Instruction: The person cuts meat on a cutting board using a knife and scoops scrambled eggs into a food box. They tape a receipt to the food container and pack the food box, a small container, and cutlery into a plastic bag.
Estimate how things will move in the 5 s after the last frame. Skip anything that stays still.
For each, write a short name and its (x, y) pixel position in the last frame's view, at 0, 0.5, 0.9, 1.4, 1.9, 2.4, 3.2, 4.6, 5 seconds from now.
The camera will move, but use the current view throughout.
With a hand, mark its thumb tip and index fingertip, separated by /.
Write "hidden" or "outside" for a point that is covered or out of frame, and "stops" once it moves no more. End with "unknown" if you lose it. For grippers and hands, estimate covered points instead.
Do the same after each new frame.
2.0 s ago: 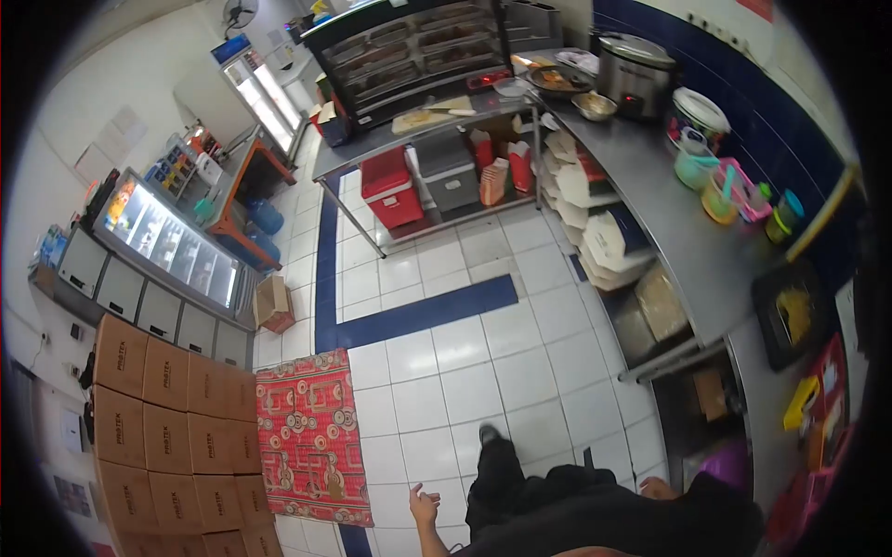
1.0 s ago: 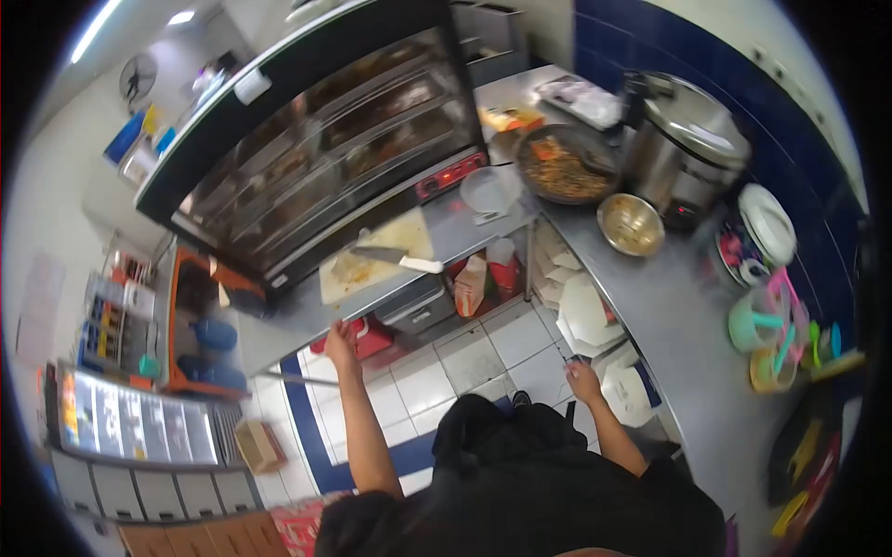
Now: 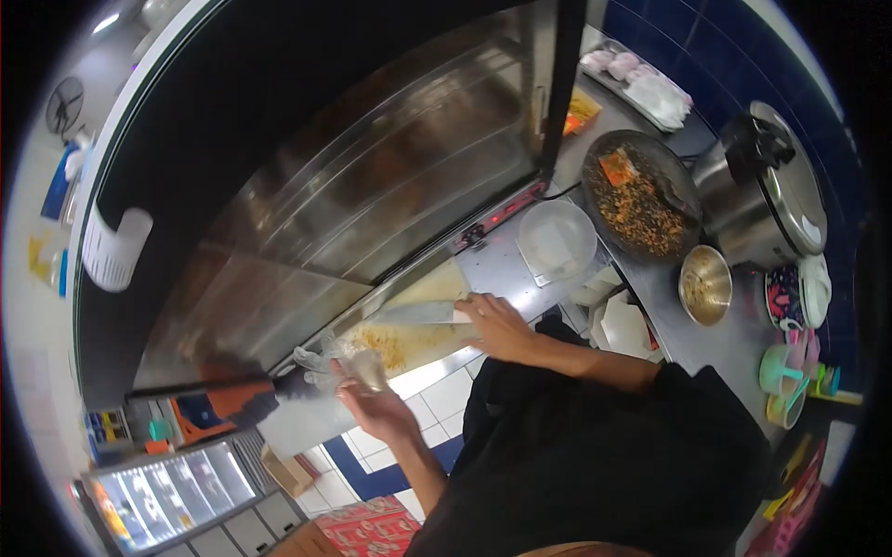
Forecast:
orange paper food box with noodles: (578, 111) (578, 111) (578, 111) (578, 111) (578, 111) (556, 101) (705, 256) (734, 359) (734, 359)
brown meat patty: hidden (551, 96) (551, 96) (551, 96) (551, 96) (551, 96) (715, 241) hidden (771, 388)
left hand: (343, 386)/(355, 377) (473, 238)/(475, 218) (580, 181)/(596, 163) (599, 163)/(599, 162) (569, 132)/(552, 147) (551, 94)/(548, 98) (696, 233)/(693, 232) (746, 382)/(745, 374) (773, 386)/(770, 379)
right hand: (467, 338)/(464, 311) (540, 297)/(547, 289) (615, 242)/(615, 239) (633, 228)/(632, 225) (626, 100)/(623, 106) (578, 97)/(577, 100) (733, 290)/(727, 297) (735, 410)/(728, 406) (743, 421)/(738, 415)

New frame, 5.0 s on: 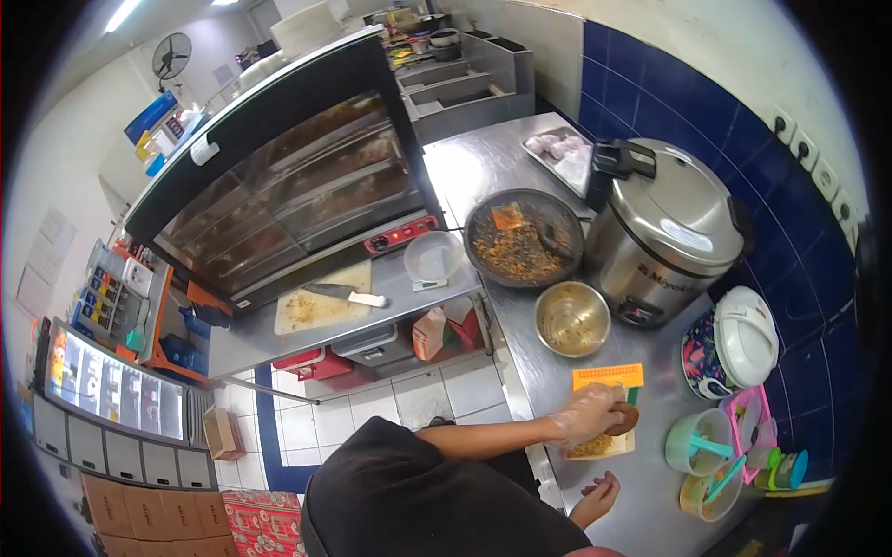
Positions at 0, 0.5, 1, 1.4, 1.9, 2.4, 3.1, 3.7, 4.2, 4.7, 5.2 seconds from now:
kitchen knife with white handle: (344, 292) (344, 292) (335, 291) (347, 294) (334, 304) (379, 338) (343, 300) (342, 306) (351, 309) stops
brown meat patty: (622, 418) (363, 330) (322, 317) (298, 320) (299, 304) (340, 295) (347, 298) stops
left hand: (621, 413)/(620, 406) (343, 321)/(351, 316) (308, 307)/(310, 308) (279, 311)/(283, 310) (279, 294)/(283, 289) (319, 286)/(318, 281) (303, 262)/(307, 267) (354, 262)/(356, 272) stops
right hand: (608, 477)/(605, 471) (432, 347)/(434, 348) (354, 306)/(354, 289) (362, 317)/(367, 305) (343, 329)/(354, 321) (374, 342)/(384, 334) (348, 325)/(361, 325) (342, 323)/(356, 327) (353, 321)/(368, 316) stops

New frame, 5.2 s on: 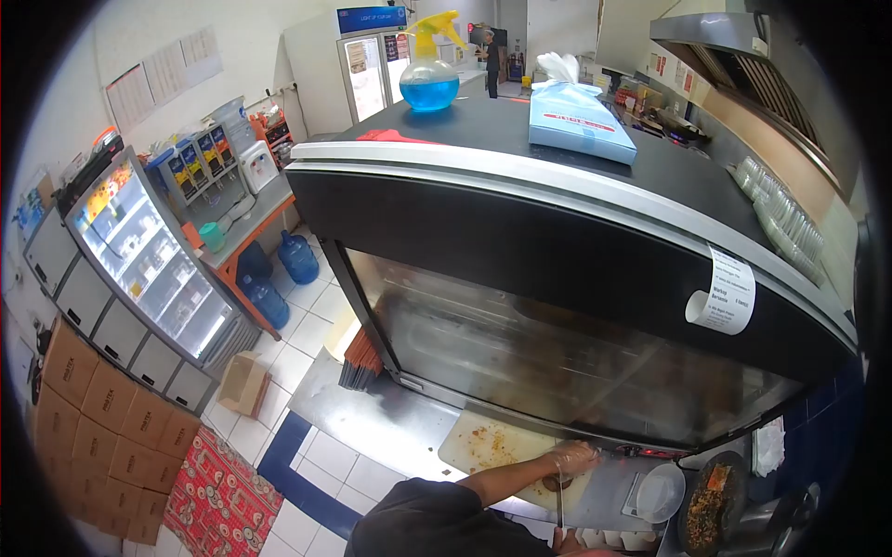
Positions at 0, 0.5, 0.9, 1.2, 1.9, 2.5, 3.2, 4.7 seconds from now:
kitchen knife with white handle: (560, 501) (559, 503) (565, 506) (572, 507) (573, 503) (564, 502) (559, 507) (579, 500)
left hand: (600, 461)/(588, 462) (594, 460)/(584, 460) (605, 462)/(594, 464) (614, 467)/(603, 467) (615, 461)/(606, 461) (607, 460)/(597, 461) (603, 462)/(591, 461) (568, 488)/(564, 478)
right hand: (559, 528)/(573, 522) (554, 528)/(564, 532) (563, 532)/(567, 538) (569, 535)/(573, 543) (574, 533)/(578, 540) (568, 528)/(571, 538) (571, 534)/(575, 540) (577, 537)/(579, 546)

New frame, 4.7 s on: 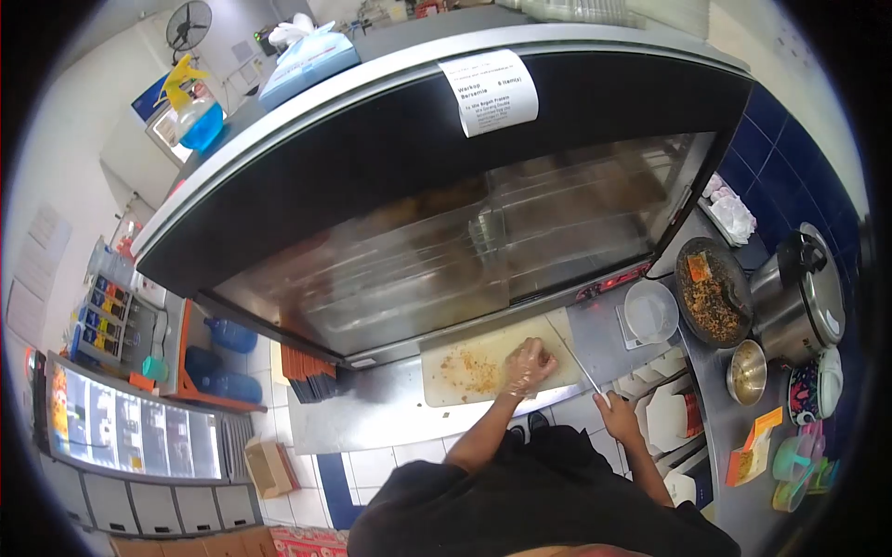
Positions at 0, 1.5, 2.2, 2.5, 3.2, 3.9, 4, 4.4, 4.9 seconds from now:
kitchen knife with white handle: (578, 363) (546, 350) stops
brown meat patty: (541, 363) (748, 459) (756, 457) (756, 457) hidden hidden hidden hidden hidden
sliding glass door of food warmer: (369, 278) (369, 278) (369, 278) (369, 278) (369, 292) (377, 279) (399, 270) (502, 248) (523, 230)
left hand: (555, 360)/(544, 354) (775, 443)/(768, 452) (680, 422)/(673, 413) (399, 381)/(392, 369) (307, 337)/(286, 334) (317, 334)/(302, 320) (337, 332)/(324, 311) (389, 306)/(385, 287) (286, 222)/(281, 209)
right hand: (598, 397)/(607, 402) (688, 531)/(692, 527) (690, 475)/(688, 470) (649, 383)/(651, 364) (642, 367)/(653, 342) (638, 358)/(645, 331) (639, 361)/(648, 333) (640, 373)/(649, 348) (643, 390)/(653, 369)

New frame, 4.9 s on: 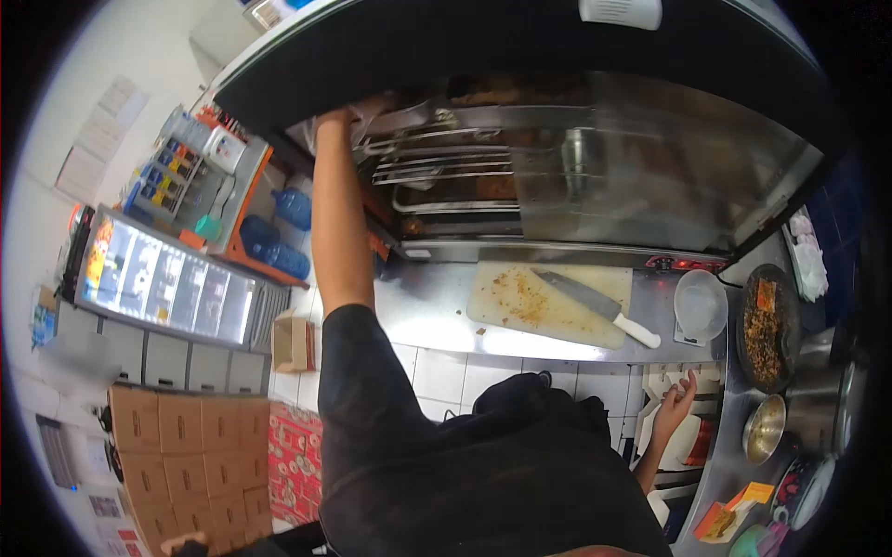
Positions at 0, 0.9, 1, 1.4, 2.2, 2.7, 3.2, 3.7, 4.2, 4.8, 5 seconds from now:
handful of fried golden food pieces: hidden hidden (374, 122) (631, 265) (689, 305) stops
handful of fried golden food pieces: hidden hidden hidden hidden hidden hidden hidden hidden hidden (436, 160) (635, 272)
left hand: (380, 90)/(377, 77) (384, 111)/(376, 94) (395, 117)/(389, 105) (657, 277)/(661, 262) (709, 292)/(726, 273) (722, 300)/(723, 277) (375, 94)/(372, 83) (393, 78)/(391, 72) (397, 77)/(395, 72) (436, 144)/(429, 153) (616, 263)/(613, 257)
right hand: (674, 388)/(691, 371) (661, 386)/(673, 369) (657, 388)/(669, 370) (654, 411)/(670, 396) (649, 456)/(664, 450) (651, 449)/(665, 443) (653, 402)/(663, 389) (649, 414)/(660, 400) stops

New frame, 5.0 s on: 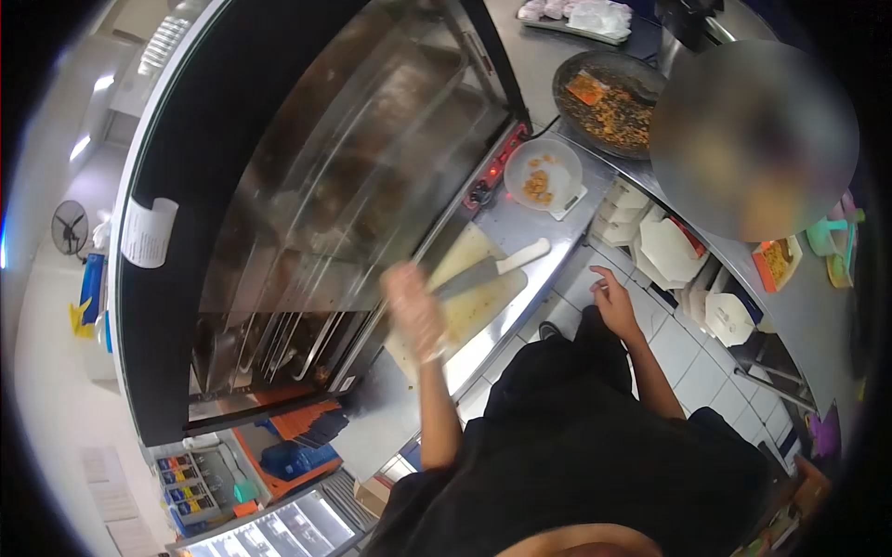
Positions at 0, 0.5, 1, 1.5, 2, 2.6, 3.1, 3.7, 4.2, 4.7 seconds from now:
clear round plastic container: (542, 175) (542, 175) (550, 180) (796, 259) (836, 239) (715, 241) (445, 274) stops
sliding glass door of food warmer: (328, 223) (328, 223) (328, 223) (328, 223) (328, 223) (364, 194) (346, 205) (331, 241) (278, 320) (278, 320)
white paper receipt: (148, 231) (148, 231) (148, 231) (148, 231) (148, 231) (148, 231) (148, 231) (148, 231) (148, 252) (292, 245)
handful of fried golden food pieces: (537, 184) (537, 184) (540, 185) (755, 255) (796, 245) (781, 255) stops
handful of fried golden food pieces: (403, 283) (568, 176) (567, 191) (795, 279) (817, 252) hidden hidden hidden hidden hidden
left hand: (405, 277)/(405, 272) (454, 215)/(444, 209) (344, 332)/(342, 330) (470, 263)/(461, 258) (503, 293)/(493, 291) (301, 287)/(279, 299) (271, 307)/(267, 311) (271, 347)/(268, 346) (241, 414)/(237, 433) (291, 378)/(284, 390)
right hand: (599, 289)/(595, 268) (618, 277)/(619, 262) (579, 185)/(581, 187) (786, 289)/(786, 279) (814, 277)/(829, 254) (714, 241)/(718, 217) (574, 202)/(593, 190) (209, 222)/(206, 192) (143, 247)/(159, 239) (286, 227)/(279, 203)

